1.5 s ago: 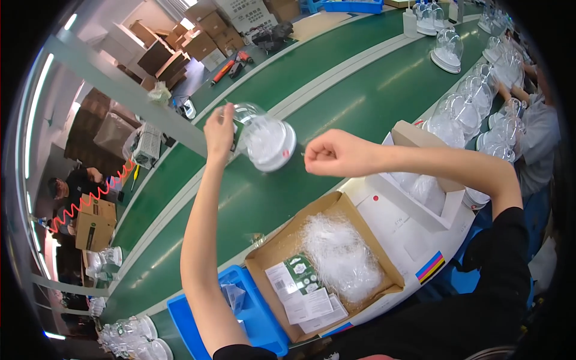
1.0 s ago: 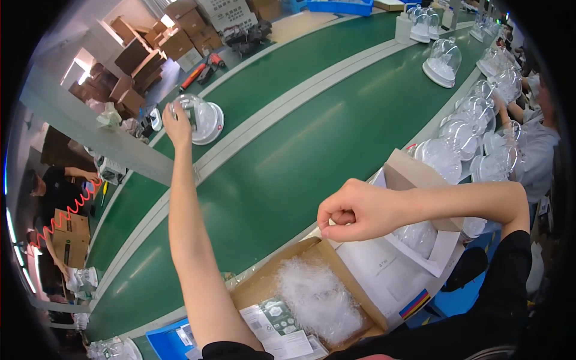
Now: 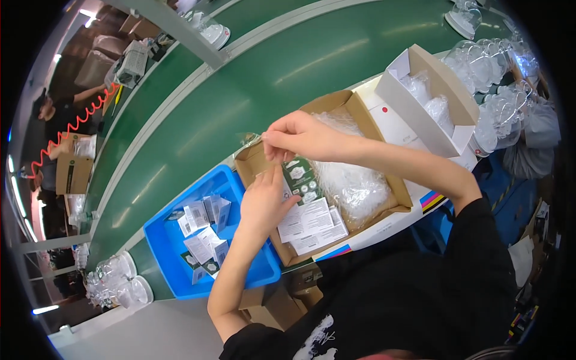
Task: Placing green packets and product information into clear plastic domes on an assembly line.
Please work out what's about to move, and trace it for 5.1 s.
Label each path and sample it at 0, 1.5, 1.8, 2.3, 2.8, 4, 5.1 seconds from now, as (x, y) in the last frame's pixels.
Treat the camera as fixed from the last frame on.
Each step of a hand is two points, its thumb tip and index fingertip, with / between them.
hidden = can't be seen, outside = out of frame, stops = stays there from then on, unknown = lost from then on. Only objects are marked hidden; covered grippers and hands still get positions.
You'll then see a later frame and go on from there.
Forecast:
green and white folded product tag: (285, 191) (259, 175) (271, 166) (268, 182) (248, 166) (257, 178) (279, 186)
left hand: (293, 194)/(279, 166) (250, 169)/(251, 161) (264, 173)/(257, 163) (252, 170)/(258, 164) (244, 164)/(235, 150) (262, 174)/(257, 168) (257, 171)/(258, 173)
right hand: (265, 133)/(267, 149) (273, 177)/(270, 173) (277, 147)/(272, 143) (279, 166)/(274, 165) (275, 167)/(280, 167) (279, 165)/(287, 169) (264, 166)/(268, 165)

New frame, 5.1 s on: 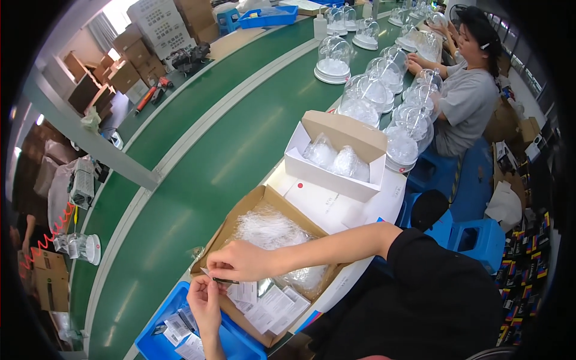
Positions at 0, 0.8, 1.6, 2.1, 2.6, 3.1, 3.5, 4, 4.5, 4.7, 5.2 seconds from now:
green and white folded product tag: (234, 286) (237, 293) (234, 292) (219, 279) (234, 296) (227, 296) (236, 291) stops
left hand: (212, 279)/(214, 280) (197, 279)/(206, 285) (202, 283)/(206, 276) (208, 282)/(203, 277) (201, 282)/(202, 280) (197, 282)/(196, 280) (208, 281)/(207, 278) (217, 281)/(209, 275) (217, 280)/(202, 274) (218, 281)/(203, 274) (219, 280)/(209, 274)
right hand: (215, 275)/(219, 273) (216, 286)/(213, 288) (215, 279)/(207, 276) (236, 301)/(226, 304) (235, 297)/(227, 297) (224, 287)/(216, 283) (218, 273)/(210, 268) (219, 274)/(215, 272) (222, 276)/(218, 273) stops

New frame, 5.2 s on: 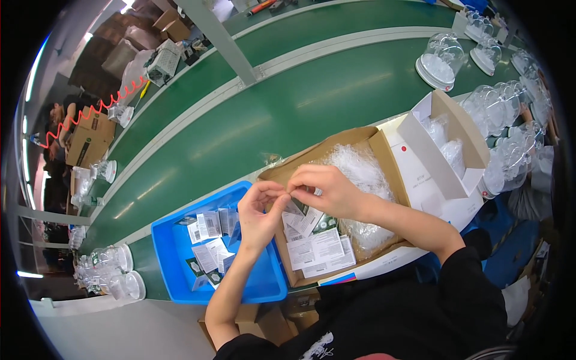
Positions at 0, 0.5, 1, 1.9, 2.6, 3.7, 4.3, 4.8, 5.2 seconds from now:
clear plastic dome with white base: (440, 62) (440, 62) (440, 62) (440, 62) (440, 62) (440, 62) (426, 68) (411, 64) (299, 18)
green and white folded product tag: (304, 217) (306, 209) (305, 210) (295, 211) (315, 180) (407, 45) hidden hidden hidden
left hand: (287, 197)/(280, 186) (282, 194)/(272, 176) (285, 193)/(279, 176) (274, 192)/(270, 176) (309, 146)/(311, 145) (419, 38)/(418, 31) (419, 44)/(418, 42) (393, 27)/(385, 27) outside/(268, 4)
right hand: (296, 195)/(293, 190) (300, 175)/(299, 171) (298, 179)/(294, 176) (293, 180)/(295, 179) (338, 145)/(341, 140) (417, 36)/(422, 44) (417, 41)/(420, 49) (411, 35)/(411, 45) (382, 95)/(394, 79)

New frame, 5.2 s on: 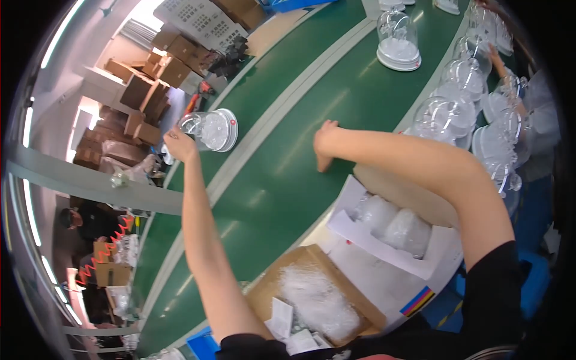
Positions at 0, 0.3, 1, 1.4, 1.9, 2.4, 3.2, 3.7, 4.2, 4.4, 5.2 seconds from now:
clear plastic dome with white base: (210, 130) (209, 142) (174, 233) stops
green and white folded product tag: (281, 317) (281, 317) (285, 309) (288, 304) (268, 311) (280, 318) (262, 309) (266, 310) (254, 318) (255, 317) (258, 329)
thin clear plastic loop fastener: hidden hidden hidden hidden (273, 289) (234, 260) (236, 242) (232, 267) (227, 298) (225, 312) (239, 333)
left hand: (178, 125)/(178, 132) (178, 127)/(177, 129) (289, 320)/(279, 308) (295, 320)/(279, 300) (262, 321)/(258, 310) (271, 330)/(273, 326) (267, 321)/(257, 312) (266, 320)/(262, 314) (245, 317)/(244, 312) (253, 318)/(249, 313) (257, 322)/(248, 314)
right hand: (319, 169)/(328, 136) (325, 184)/(323, 139) (271, 238)/(269, 223) (285, 286)/(287, 283) (276, 292)/(280, 287) (281, 294)/(273, 289) (252, 243)/(251, 241) (243, 253)/(244, 250) (220, 275)/(219, 268) (239, 301)/(236, 298) (254, 324)/(251, 321)

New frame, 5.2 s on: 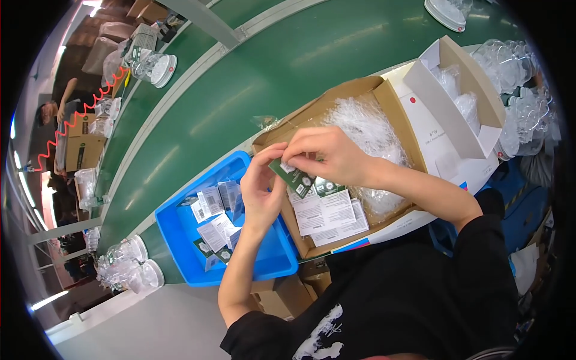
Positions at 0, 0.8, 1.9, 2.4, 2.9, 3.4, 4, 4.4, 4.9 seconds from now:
green and white folded product tag: (292, 176) (299, 183) (300, 182) (296, 184) (296, 166) (275, 154) (300, 184) hidden hidden
left hand: (288, 169)/(282, 150) (284, 169)/(286, 166) (287, 170)/(282, 164) (274, 170)/(268, 168) (280, 168)/(274, 170) (259, 166)/(254, 166) (285, 176)/(284, 174) (273, 169)/(270, 161) (272, 167)/(272, 160)
right hand: (294, 163)/(288, 159) (297, 164)/(295, 163) (295, 162)/(288, 155) (297, 161)/(290, 155) (301, 139)/(287, 138) (287, 185)/(275, 184) (290, 141)/(280, 142) (285, 149)/(279, 152) (282, 173)/(279, 168)

